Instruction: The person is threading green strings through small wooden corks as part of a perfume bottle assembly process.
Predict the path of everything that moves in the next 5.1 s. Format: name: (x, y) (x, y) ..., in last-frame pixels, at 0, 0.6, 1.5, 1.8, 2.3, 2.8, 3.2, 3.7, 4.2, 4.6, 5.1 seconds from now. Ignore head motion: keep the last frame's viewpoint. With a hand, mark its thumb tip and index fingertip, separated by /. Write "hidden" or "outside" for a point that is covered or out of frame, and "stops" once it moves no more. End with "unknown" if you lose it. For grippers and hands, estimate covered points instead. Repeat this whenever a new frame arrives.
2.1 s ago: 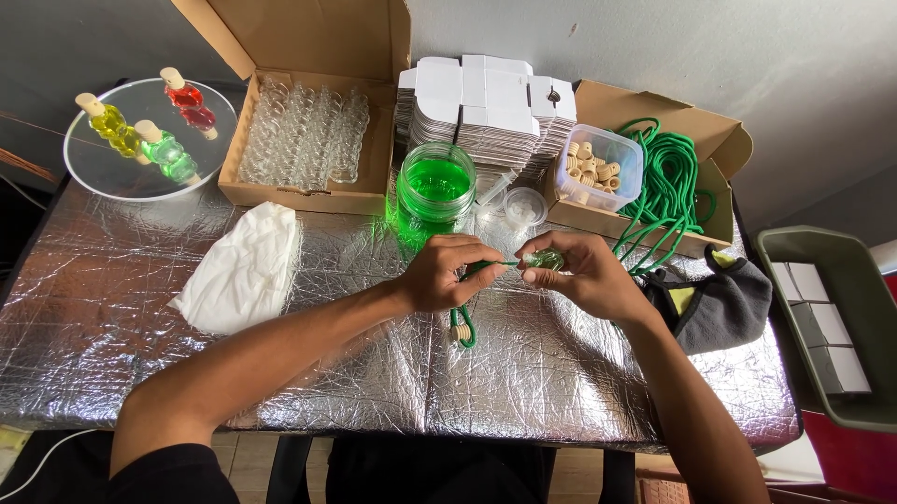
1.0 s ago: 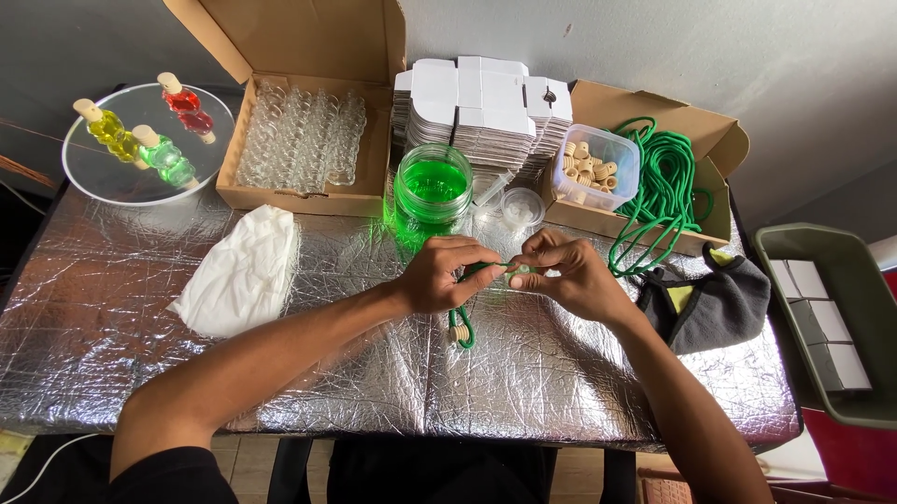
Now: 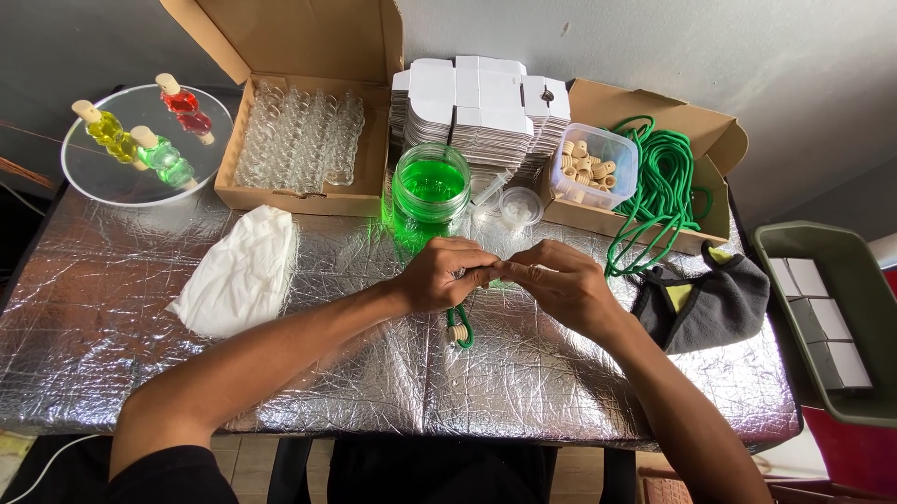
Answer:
clear plastic tub of corks: (594, 167) (594, 167) (594, 168) (595, 167) (602, 157) (610, 147) (607, 156) (604, 158) (602, 153) (590, 171) (585, 174)
left hand: (498, 270)/(501, 275) (492, 265)/(501, 267) (451, 230)/(460, 246) stops
right hand: (507, 275)/(495, 270) (544, 240)/(539, 245) (600, 206)/(595, 200) (597, 202)/(594, 201) (607, 192)/(599, 190) (606, 189)/(599, 186) (614, 191)/(603, 189) (607, 192)/(597, 191) (604, 191)/(597, 191) (595, 203)/(593, 200) (582, 156)/(580, 163)

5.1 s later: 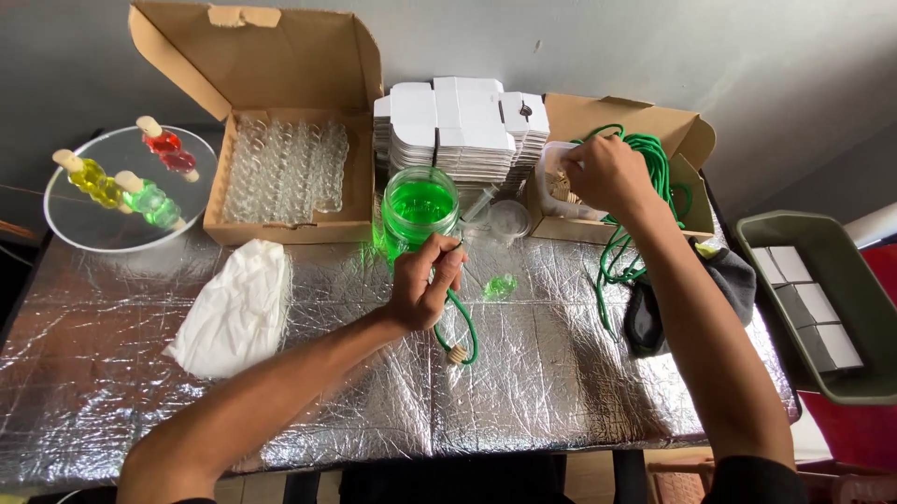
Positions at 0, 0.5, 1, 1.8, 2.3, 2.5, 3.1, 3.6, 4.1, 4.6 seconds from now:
right hand: (572, 167)/(570, 173) (553, 161)/(578, 165) (553, 166)/(575, 161) (568, 180)/(568, 175) (564, 186)/(569, 185) (554, 182)/(566, 180) (557, 176)/(573, 175) (593, 173)/(594, 174) (566, 159)/(568, 179) (575, 204)/(569, 213)

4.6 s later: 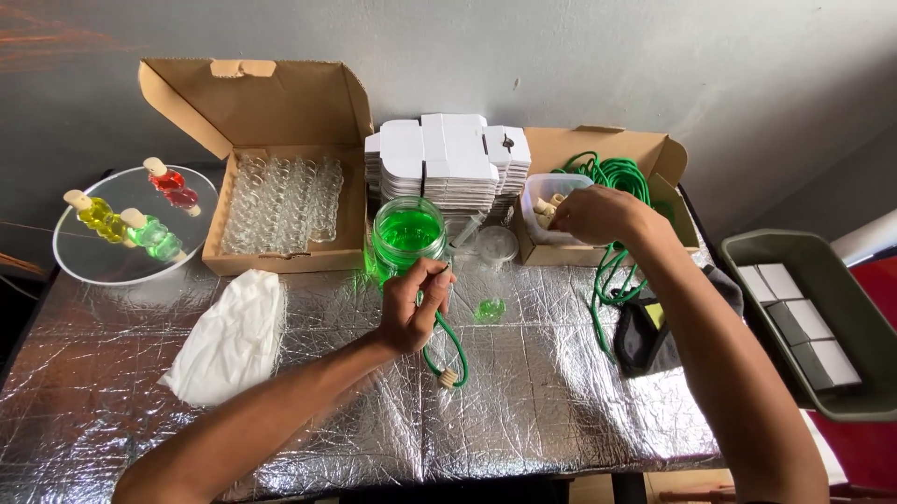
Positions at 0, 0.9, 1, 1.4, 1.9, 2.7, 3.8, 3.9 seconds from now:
ribbed wooden cork: (447, 378) (445, 377) (446, 379) (451, 376) (449, 355) stops
ribbed wooden cork: hidden hidden hidden hidden (479, 266) (466, 286) (535, 229) (557, 200)
left hand: (442, 276)/(453, 284) (445, 278)/(454, 284) (446, 279)/(455, 286) (464, 294)/(471, 301) (463, 289)/(472, 283) (473, 295)/(477, 278) (474, 317)/(469, 281) (467, 311)/(471, 286)
right hand: (556, 223)/(552, 233) (540, 204)/(549, 205) (536, 204)/(549, 204) (553, 194)/(553, 187) (480, 273)/(474, 260) (480, 291)/(464, 275) (546, 211)/(533, 243) (568, 188)/(559, 224)

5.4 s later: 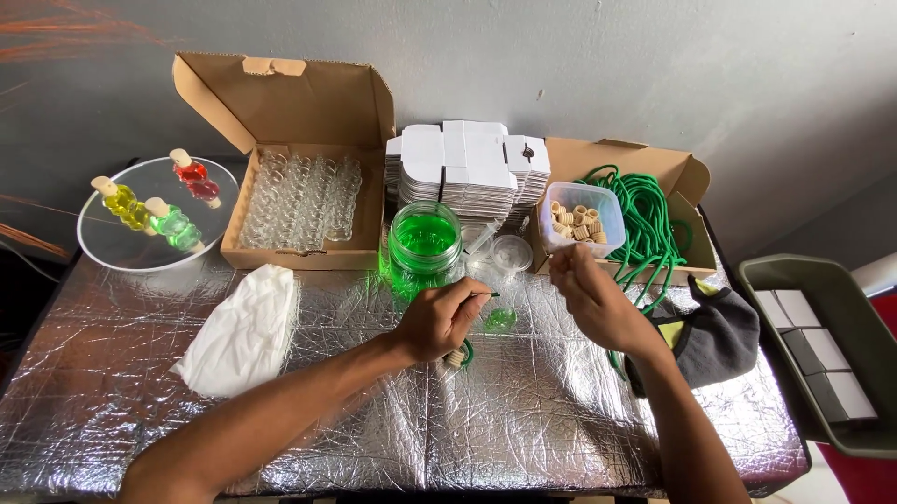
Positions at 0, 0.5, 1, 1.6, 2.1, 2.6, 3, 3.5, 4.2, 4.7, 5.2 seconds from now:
green string loop: (465, 346) (469, 344) (469, 345) (468, 345) (469, 344) (468, 341) (472, 342) (485, 294) (509, 352) (520, 361) (533, 354)
ribbed wooden cork: (454, 358) (459, 354) (458, 354) (458, 354) (458, 353) (460, 351) (462, 352) (459, 351) (475, 327) (486, 310) (488, 305)
small wooden bead: hidden (505, 300) (499, 302) (495, 307) (494, 312) (492, 304) (492, 301) (481, 296) (496, 309) (496, 311) hidden
left hand: (480, 302)/(487, 302) (484, 302)/(490, 308) (487, 307)/(490, 313) (487, 306)/(489, 314) (488, 313)/(487, 305) (489, 304)/(487, 294) (498, 313)/(498, 292) (484, 302)/(491, 291) (498, 316)/(507, 306) (496, 323)/(510, 295) (497, 320)/(508, 286)
right hand: (566, 265)/(548, 272) (509, 305)/(503, 297) (505, 312)/(501, 297) (498, 310)/(500, 300) (498, 321)/(494, 310) (497, 313)/(484, 297) (500, 306)/(496, 302) (555, 269)/(547, 269) (572, 296)/(562, 285) (500, 326)/(506, 306) (508, 308)/(509, 295)

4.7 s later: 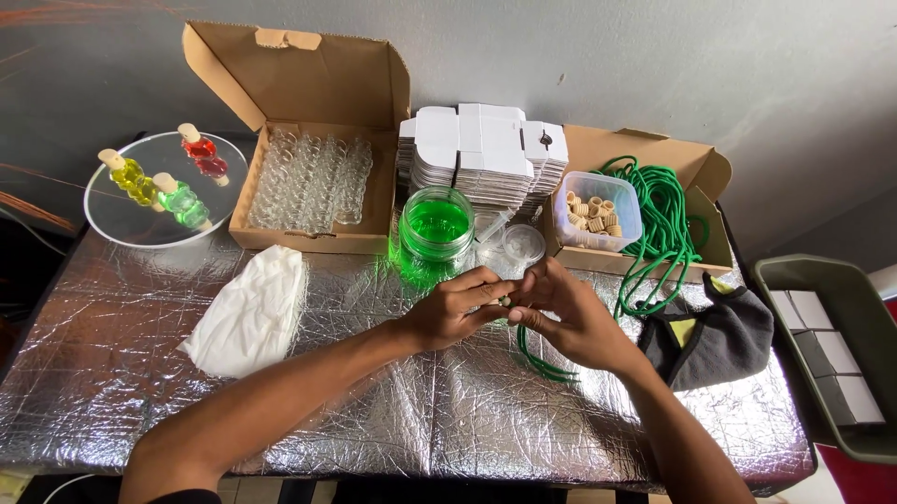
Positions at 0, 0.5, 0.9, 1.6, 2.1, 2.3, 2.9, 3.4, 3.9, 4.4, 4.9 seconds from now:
green string loop: (530, 353) (543, 345) (538, 340) (505, 295) (521, 297) (543, 323) (544, 326) (524, 321) (523, 289) (530, 290) (536, 285)
ribbed wooden cork: (496, 300) (498, 294) (495, 284) (498, 288) (499, 295) (499, 289) stops
left hand: (506, 313)/(521, 285) (507, 310)/(519, 276) (501, 294)/(501, 271) (485, 292)/(504, 288) (489, 296)/(509, 295) (490, 289)/(511, 285) (497, 292)/(514, 286) (497, 289)/(513, 282) (492, 283)/(505, 274) (494, 284)/(509, 278) (495, 285)/(511, 280)
right hand: (511, 316)/(517, 296) (519, 299)/(521, 285) (516, 302)/(508, 295) (520, 299)/(514, 290) (534, 295)/(528, 294) (546, 289)/(539, 286) (532, 298)/(523, 292) (522, 301)/(519, 280) (517, 296)/(518, 285) (529, 298)/(522, 292) (520, 290)/(516, 279)

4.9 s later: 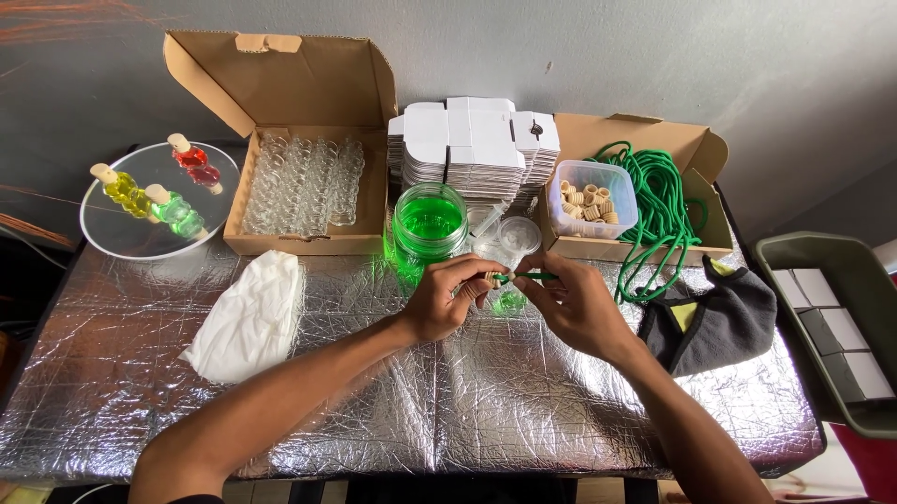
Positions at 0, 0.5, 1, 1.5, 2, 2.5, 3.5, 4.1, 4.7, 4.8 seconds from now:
small glass bottle of green liquid: (507, 301) (507, 301) (507, 301) (505, 295) (500, 291) (497, 291) stops
green string loop: (530, 277) (533, 282) (562, 291) hidden hidden hidden (543, 296) (530, 312) (533, 304) (541, 307)
ribbed wooden cork: (492, 279) (494, 280) (514, 273) (515, 275) (516, 278) (517, 280) hidden hidden hidden (518, 289)
left hand: (489, 279)/(505, 273) (491, 283)/(510, 266) (508, 305)/(508, 262) (508, 302)/(502, 292) (497, 296)/(503, 297) (493, 288)/(503, 292) (493, 278)/(503, 285) (496, 286)/(506, 285) (494, 284)/(507, 285) (492, 279)/(505, 281)
right hand: (514, 283)/(510, 272) (514, 292)/(510, 279) (525, 283)/(516, 266) (527, 299)/(506, 293) (527, 286)/(505, 283) (520, 284)/(510, 269) (510, 287)/(525, 304) (516, 286)/(531, 302) (510, 295)/(530, 303) (504, 306)/(511, 284)

